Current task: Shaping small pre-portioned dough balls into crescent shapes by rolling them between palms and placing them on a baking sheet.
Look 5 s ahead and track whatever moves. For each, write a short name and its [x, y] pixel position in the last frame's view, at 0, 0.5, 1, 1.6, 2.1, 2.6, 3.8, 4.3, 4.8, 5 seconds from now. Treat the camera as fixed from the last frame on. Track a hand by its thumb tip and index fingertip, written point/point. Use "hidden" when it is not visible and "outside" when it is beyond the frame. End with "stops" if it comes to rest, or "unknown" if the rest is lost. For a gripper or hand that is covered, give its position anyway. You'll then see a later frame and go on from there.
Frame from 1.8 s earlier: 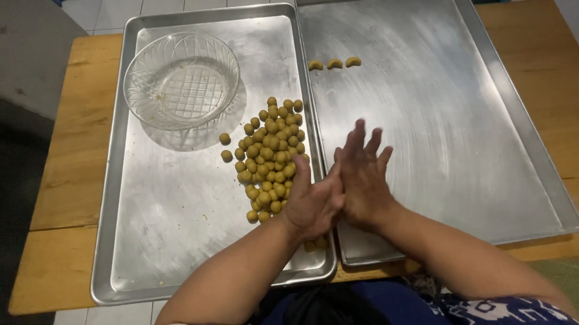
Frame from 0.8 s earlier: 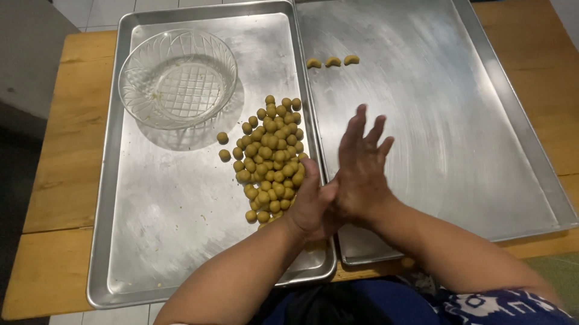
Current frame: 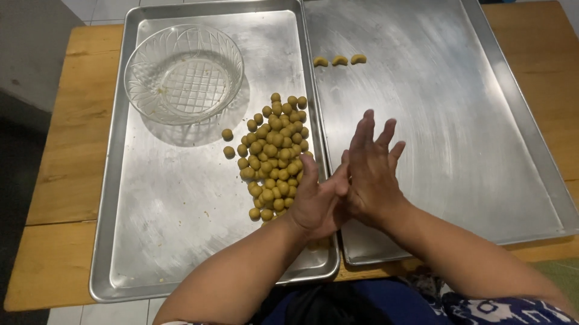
left hand: [291, 157]/[365, 147] [281, 153]/[346, 149] [285, 157]/[353, 140] [296, 185]/[344, 144] [295, 151]/[357, 155] [294, 157]/[354, 151] [296, 181]/[346, 150] [297, 153]/[355, 146] [292, 149]/[341, 147] [285, 151]/[352, 143]
right hand: [329, 196]/[356, 127] [358, 185]/[357, 116] [332, 183]/[351, 119] [311, 236]/[327, 146] [302, 257]/[311, 169] [309, 256]/[317, 172] [316, 211]/[337, 133] [305, 230]/[318, 145] [305, 244]/[315, 159] [332, 193]/[353, 127]

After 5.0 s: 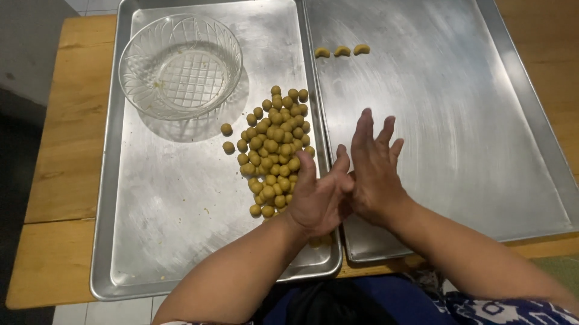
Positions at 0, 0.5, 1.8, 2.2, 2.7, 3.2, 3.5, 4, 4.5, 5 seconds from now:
left hand: [287, 150]/[356, 140] [291, 154]/[357, 144] [292, 155]/[356, 142] [293, 166]/[348, 138] [297, 174]/[334, 127] [296, 174]/[334, 133] [308, 183]/[348, 133] [292, 157]/[350, 128] [279, 154]/[340, 139] [317, 159]/[340, 138]
right hand: [336, 192]/[357, 123] [341, 190]/[358, 118] [338, 224]/[345, 135] [324, 246]/[334, 149] [348, 195]/[361, 115] [360, 172]/[370, 102] [338, 211]/[353, 126] [336, 186]/[360, 110] [338, 204]/[348, 164] [349, 190]/[344, 182]

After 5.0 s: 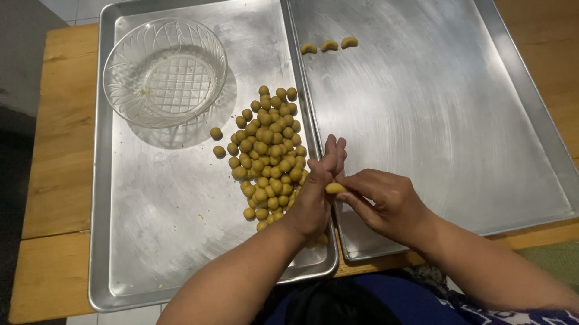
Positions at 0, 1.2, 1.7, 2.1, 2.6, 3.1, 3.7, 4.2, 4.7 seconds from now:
yellow dough piece: [336, 189] [373, 33] [367, 39] stops
left hand: [306, 161]/[330, 137] [355, 183]/[342, 157] [354, 179]/[344, 148] [244, 114]/[245, 95] [235, 116]/[240, 102] [235, 126]/[293, 114] [267, 160]/[296, 130] [254, 148]/[304, 129] [245, 150]/[303, 131]
right hand: [340, 190]/[334, 183] [372, 38]/[371, 34] [373, 43]/[383, 26] [344, 111]/[339, 93] [288, 173]/[281, 164] [292, 160]/[282, 123] [265, 202]/[270, 126] [281, 257]/[265, 165] [294, 239]/[291, 147]

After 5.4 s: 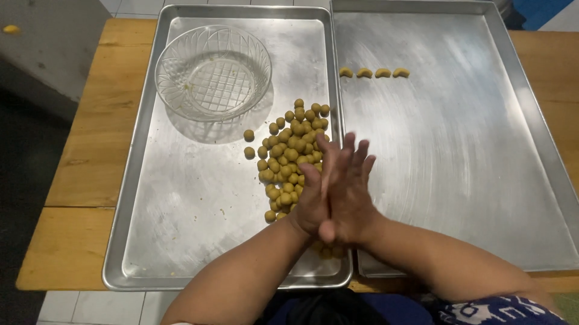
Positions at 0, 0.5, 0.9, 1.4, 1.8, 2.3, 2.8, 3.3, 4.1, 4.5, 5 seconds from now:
yellow dough piece: hidden hidden hidden hidden [331, 182] [342, 185] [355, 136] [347, 87] stops
left hand: [296, 164]/[352, 129] [316, 162]/[346, 123] [301, 157]/[345, 122] [299, 171]/[351, 129] [283, 149]/[344, 134] [322, 153]/[338, 129] [313, 148]/[304, 122] [297, 136]/[281, 115] [282, 129]/[291, 113] [278, 125]/[291, 113] [289, 126]/[304, 115]
right hand: [352, 171]/[379, 103] [325, 236]/[344, 148] [328, 233]/[345, 144] [329, 202]/[350, 128] [355, 167]/[365, 123] [346, 189]/[342, 179] [353, 138]/[355, 136] [348, 88]/[351, 83] [339, 113]/[340, 103] [328, 146]/[316, 133] [320, 156]/[324, 143]

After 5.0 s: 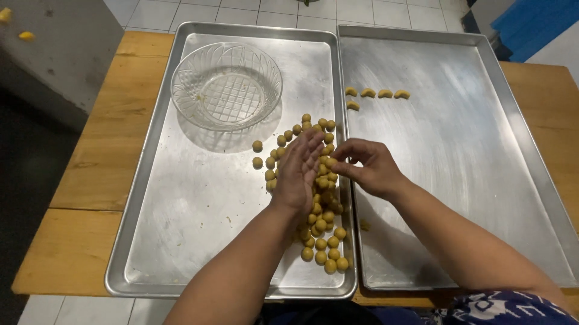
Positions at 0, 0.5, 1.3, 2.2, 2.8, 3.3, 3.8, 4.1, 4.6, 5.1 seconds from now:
yellow dough piece: [331, 162] hidden hidden hidden hidden hidden hidden hidden hidden [350, 204]
left hand: [301, 138]/[313, 129] [296, 147]/[347, 144] [312, 167]/[366, 158] [314, 164]/[370, 164] [316, 168]/[362, 146] [323, 182]/[380, 164] [327, 208]/[358, 155] [314, 181]/[350, 150] [315, 176]/[356, 149] [298, 167]/[360, 153]
right hand: [327, 168]/[331, 156] [319, 224]/[306, 150] [334, 244]/[352, 159] [324, 266]/[338, 174] [347, 227]/[363, 152] [354, 207]/[384, 142] [357, 216]/[384, 141] [361, 206]/[383, 137] [359, 197]/[382, 134] [369, 193]/[377, 133]

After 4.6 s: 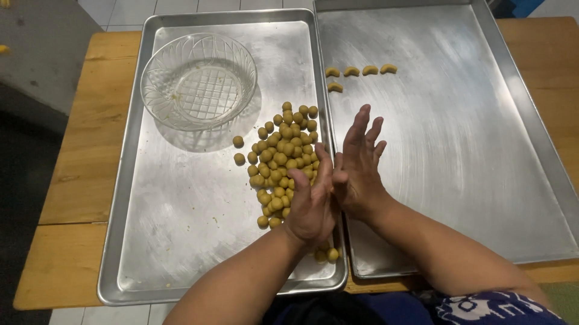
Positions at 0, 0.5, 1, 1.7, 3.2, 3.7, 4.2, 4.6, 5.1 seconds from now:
yellow dough piece: hidden [330, 195] [330, 192] [353, 129] hidden [334, 104] stops
left hand: [284, 171]/[332, 136] [273, 161]/[338, 139] [281, 163]/[315, 137] [298, 157]/[291, 129] [269, 135]/[278, 123] [275, 142]/[310, 138] [284, 161]/[348, 154] [291, 158]/[344, 133] [292, 165]/[341, 136]
right hand: [336, 188]/[359, 117] [345, 183]/[353, 115] [332, 199]/[327, 186] [353, 132]/[356, 129] [321, 126]/[309, 101] [298, 192]/[291, 176] [318, 197]/[331, 127] [329, 197]/[345, 122] [318, 241]/[332, 152]

